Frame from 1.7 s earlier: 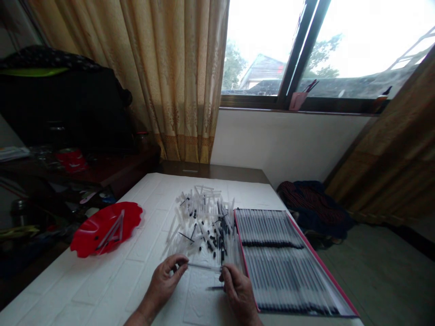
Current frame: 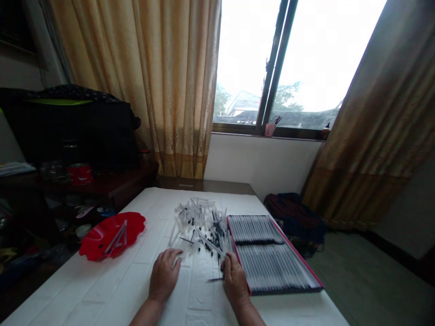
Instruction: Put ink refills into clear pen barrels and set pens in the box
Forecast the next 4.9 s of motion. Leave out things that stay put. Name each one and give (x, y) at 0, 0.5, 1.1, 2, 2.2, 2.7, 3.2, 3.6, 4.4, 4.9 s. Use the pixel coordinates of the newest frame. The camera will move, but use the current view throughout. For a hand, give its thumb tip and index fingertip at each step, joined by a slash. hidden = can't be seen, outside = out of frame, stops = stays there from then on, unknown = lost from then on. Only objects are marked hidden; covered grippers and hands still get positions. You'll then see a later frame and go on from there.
clear pen barrel: (215, 248) (213, 248) (213, 250) (215, 251) (215, 251) (211, 255) (206, 262) (204, 263) (203, 268) (207, 263)
left hand: (179, 259)/(183, 253) (196, 250)/(200, 251) (179, 256)/(182, 250) (193, 253)/(196, 250) (199, 253)/(199, 252) (182, 258)/(185, 255) (182, 263)/(184, 259) stops
right hand: (227, 257)/(222, 258) (227, 258)/(223, 262) (228, 261)/(225, 258) (228, 262)/(225, 258) (228, 261)/(225, 258) (227, 264)/(223, 259) (224, 267)/(219, 263) stops

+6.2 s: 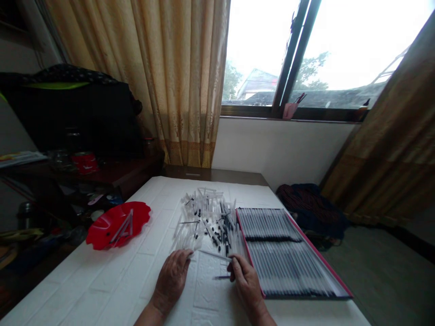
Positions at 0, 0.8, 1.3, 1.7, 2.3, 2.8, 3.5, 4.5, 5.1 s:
clear pen barrel: (216, 255) (211, 263) (209, 267) (209, 271) (207, 273) (208, 252) (202, 254) (205, 256) (209, 250)
left hand: (189, 261)/(193, 254) (191, 264)/(198, 259) (191, 267)/(196, 262) (194, 271)/(198, 270) (194, 273)/(198, 271) (197, 253)/(196, 256) (193, 239)/(197, 244) (200, 236)/(203, 243) (197, 237)/(204, 237)
right hand: (233, 260)/(227, 260) (229, 266)/(224, 266) (227, 267)/(222, 271) (221, 274)/(216, 274) (220, 276)/(216, 280) (221, 257)/(216, 256) (212, 263)/(209, 268) (208, 262)/(203, 274) (215, 259)/(211, 265)

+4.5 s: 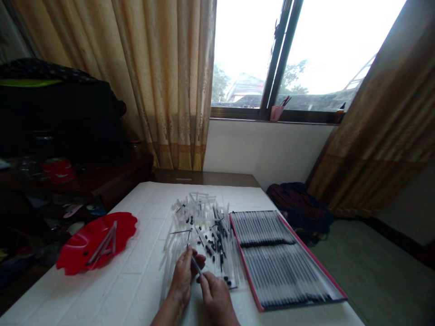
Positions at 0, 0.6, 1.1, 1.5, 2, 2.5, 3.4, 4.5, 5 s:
clear pen barrel: (197, 267) (201, 260) (295, 254) (305, 252) hidden hidden hidden hidden hidden
clear pen barrel: hidden hidden hidden hidden hidden hidden (208, 271) (218, 283) (217, 283)
black ink refill: (181, 232) (181, 232) (181, 232) (181, 232) (181, 232) (181, 232) (181, 232) (182, 232) (207, 243)
left hand: (192, 246)/(195, 253) (188, 247)/(195, 246) (190, 254)/(195, 248) (189, 255)/(194, 248) (190, 254)/(194, 248) (177, 246)/(183, 242) (196, 275)/(198, 273) (179, 232)/(178, 228) (207, 248)/(205, 247)
right hand: (201, 274)/(196, 288) (208, 271)/(204, 277) (298, 263)/(294, 260) (316, 265)/(313, 265) (315, 266)/(311, 268) (248, 268)/(242, 267) (220, 288)/(215, 277) (222, 278)/(218, 271) (220, 281)/(213, 273)

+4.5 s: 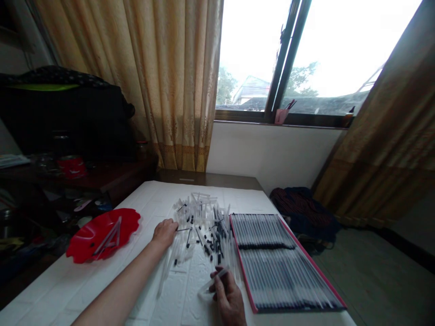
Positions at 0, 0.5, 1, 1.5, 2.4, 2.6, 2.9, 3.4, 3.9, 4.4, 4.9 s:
clear pen barrel: (213, 281) (212, 280) (211, 279) (204, 270) (209, 263) (222, 271) (223, 275) (218, 275) (202, 267) stops
black ink refill: (182, 230) (204, 241) (215, 250) (203, 242) hidden hidden hidden hidden hidden hidden hidden
small black pen tip: (175, 262) (175, 262) (175, 262) (175, 262) (175, 262) (175, 262) (175, 262) (176, 256) (187, 252) (186, 261) hidden
left hand: (179, 230)/(179, 227) (204, 246)/(203, 246) (220, 254)/(216, 254) (206, 247)/(204, 247) (198, 253)/(201, 246) (174, 251)/(178, 249) (169, 264)/(172, 262) (179, 258)/(182, 257) (187, 251)/(188, 251) (186, 257)/(186, 256) (188, 259)/(187, 259)
right hand: (217, 276)/(215, 270) (215, 279)/(210, 271) (213, 278)/(206, 273) (205, 276)/(197, 269) (210, 269)/(204, 264) (223, 275)/(218, 268) (223, 287)/(218, 277) (221, 289)/(214, 276) (214, 280)/(205, 268) (213, 278)/(203, 268) (215, 273)/(212, 270)

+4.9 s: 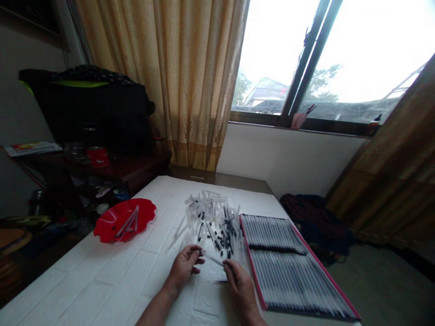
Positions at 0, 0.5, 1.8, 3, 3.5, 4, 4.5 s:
right hand: (226, 266)/(222, 264) (226, 266)/(223, 267) (227, 266)/(225, 260) (230, 260)/(228, 265) (227, 262)/(227, 262) (228, 263)/(227, 264) (234, 258)/(232, 269)

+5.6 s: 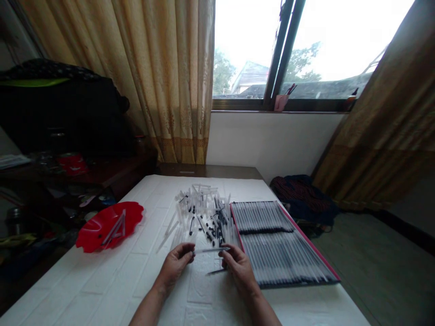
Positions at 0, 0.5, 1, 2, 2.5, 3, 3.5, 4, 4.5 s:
clear pen barrel: (209, 250) (221, 252) (218, 253) (200, 255) (193, 259) (190, 261) (163, 265) (164, 263) (166, 262)
left hand: (195, 253)/(195, 247) (189, 240)/(191, 238) (186, 238)/(185, 235) (188, 253)/(191, 246) (183, 255)/(191, 251) (181, 262)/(188, 257) (159, 263)/(158, 262) (161, 259)/(159, 260) (164, 257)/(161, 259)
right hand: (222, 251)/(221, 247) (234, 245)/(231, 244) (221, 252)/(219, 245) (205, 263)/(200, 256) (203, 266)/(197, 261) (198, 267)/(193, 262) (172, 269)/(168, 271) (172, 267)/(167, 270) (174, 266)/(169, 269)

